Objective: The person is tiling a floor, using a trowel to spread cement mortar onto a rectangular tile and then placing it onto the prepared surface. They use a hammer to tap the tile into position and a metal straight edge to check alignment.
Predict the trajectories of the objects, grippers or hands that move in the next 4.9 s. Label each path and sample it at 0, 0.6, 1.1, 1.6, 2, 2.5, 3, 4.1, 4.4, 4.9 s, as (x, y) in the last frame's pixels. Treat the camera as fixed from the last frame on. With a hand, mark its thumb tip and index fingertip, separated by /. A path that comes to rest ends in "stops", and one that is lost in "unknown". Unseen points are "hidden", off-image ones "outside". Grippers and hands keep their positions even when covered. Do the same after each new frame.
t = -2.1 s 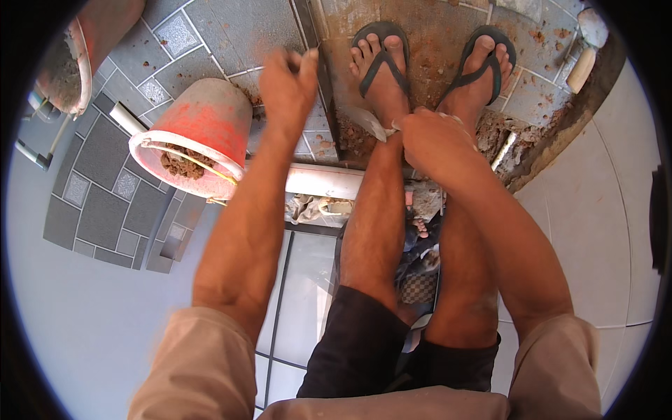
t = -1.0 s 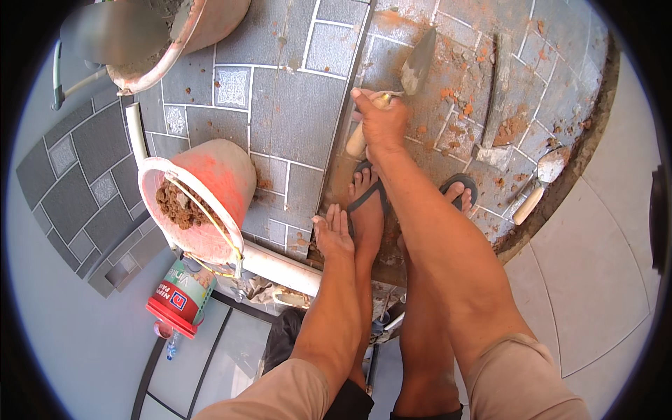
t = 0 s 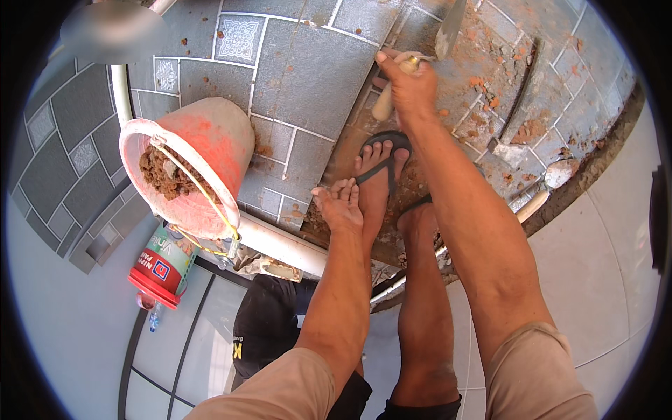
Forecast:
pointed steel trowel with wooden handle: (433, 50) (428, 78) (386, 197) (335, 230) (319, 216) (310, 204) (312, 229) (316, 228) (317, 231) (342, 236)
long narrow tile with terracotta back: (360, 105) (360, 105) (360, 105) (360, 105) (360, 105) (360, 105) (360, 166) (355, 154) (356, 157) (386, 104)
left hand: (335, 164)/(346, 156) (341, 158)/(350, 148) (312, 188)/(318, 178) (327, 213)/(325, 216) (314, 208)/(313, 214) (311, 209)/(304, 208) (313, 208)/(308, 207) (314, 205)/(305, 210) (314, 205)/(306, 209) (332, 176)/(320, 186)
right hand: (378, 54)/(384, 56) (410, 106)/(417, 114) (379, 221)/(379, 229) (330, 240)/(329, 247) (322, 234)/(326, 232) (319, 222)/(320, 222) (308, 225)/(299, 229) (308, 218)/(308, 222) (309, 222)/(305, 234) (335, 244)/(335, 247)

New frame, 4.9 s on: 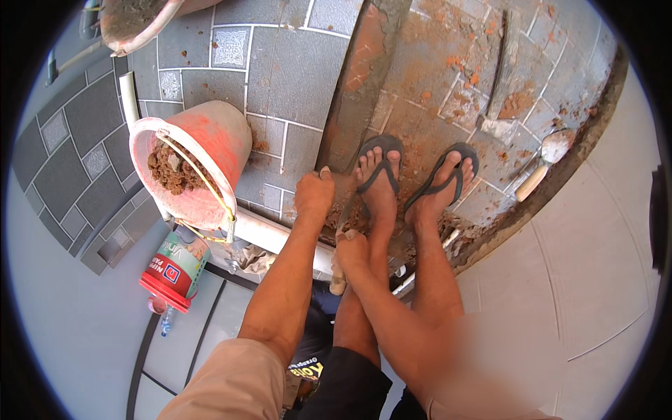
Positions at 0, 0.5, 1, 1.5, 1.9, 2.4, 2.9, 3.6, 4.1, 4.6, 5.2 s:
pointed steel trowel with wooden handle: (342, 229) (417, 112) (425, 35) (437, 25) (566, 36) hidden (103, 192) hidden hidden hidden hidden
long narrow tile with terracotta back: (356, 84) (357, 73) (361, 67) (377, 67) (446, 165) (182, 342) (121, 264) (121, 117) (118, 41) hidden hidden
left hand: (328, 169)/(318, 180) (328, 173)/(332, 177) (313, 175)/(319, 173) (312, 177)/(322, 176) (318, 226)/(354, 240) (197, 306)/(292, 356) (95, 224)/(111, 233) (92, 101)/(108, 63) unknown
right hand: (336, 237)/(336, 240) (391, 138)/(403, 136) outside outside (539, 42)/(543, 39) unknown

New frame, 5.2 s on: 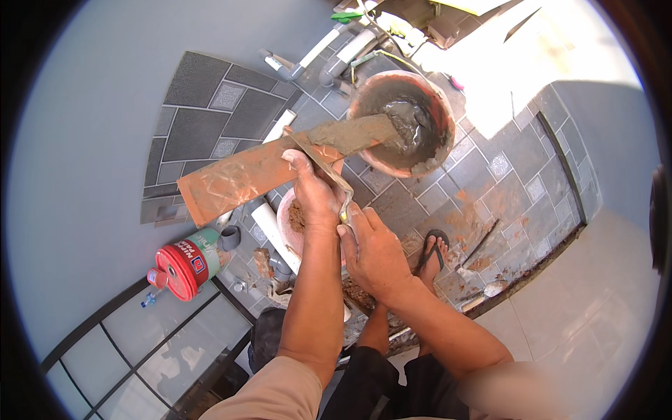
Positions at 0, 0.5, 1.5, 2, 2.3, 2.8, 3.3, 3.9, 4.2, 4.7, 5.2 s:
pointed steel trowel with wooden handle: (336, 181) (380, 154) (435, 141) (450, 251) (453, 207) (443, 230) (426, 213) (421, 225) (416, 223) (408, 233) (399, 233)
long narrow tile with terracotta back: (286, 161) (286, 180) (261, 202) (296, 284) (343, 308) (383, 300) (387, 310) (376, 306) (367, 308) (359, 313) (346, 313)
left hand: (280, 149)/(296, 130) (293, 166)/(295, 143) (232, 206)/(239, 181) (271, 287)/(289, 254) (353, 311)/(363, 292) (389, 303)/(389, 292) (396, 316)/(380, 301) (384, 311)/(374, 302) (375, 313)/(367, 303) (369, 317)/(361, 309) (359, 318)/(352, 311)
right hand: (348, 230)/(354, 206) (377, 192)/(386, 182) (427, 161)/(426, 171) (446, 263)/(447, 264) (449, 223)/(454, 221) (433, 241)/(432, 244) (418, 222)/(414, 224) (412, 235)/(409, 237) (406, 231)/(403, 235) (397, 243)/(396, 246) (393, 242)/(389, 248)

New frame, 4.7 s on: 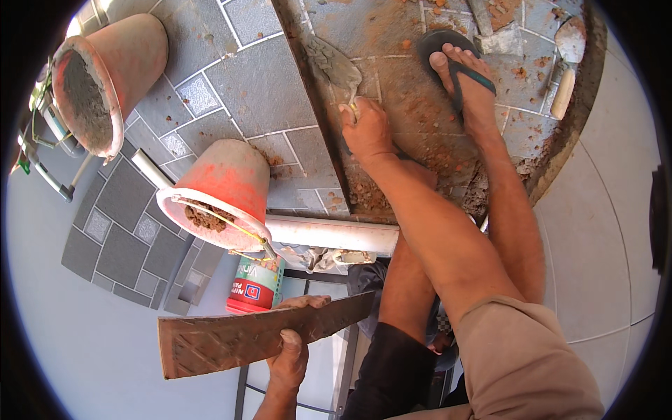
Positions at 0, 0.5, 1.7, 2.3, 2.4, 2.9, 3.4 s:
pointed steel trowel with wooden handle: (343, 76) (328, 91) (67, 107) (128, 74) (124, 73) (133, 71) (68, 120)
long narrow tile with terracotta back: (270, 334) (278, 326) (207, 317) (141, 157) (141, 151) (151, 145) (132, 182)
left hand: (292, 332)/(304, 301) (303, 323)/(313, 298) (205, 328)/(209, 308) (118, 146)/(129, 128) (120, 143)/(131, 125) (125, 135)/(136, 119) (108, 184)/(119, 148)
right hand: (344, 105)/(353, 106) (332, 111)/(341, 122) (66, 111)/(73, 85) (116, 64)/(127, 45) (122, 65)/(132, 48) (134, 64)/(143, 49) (63, 121)/(79, 100)

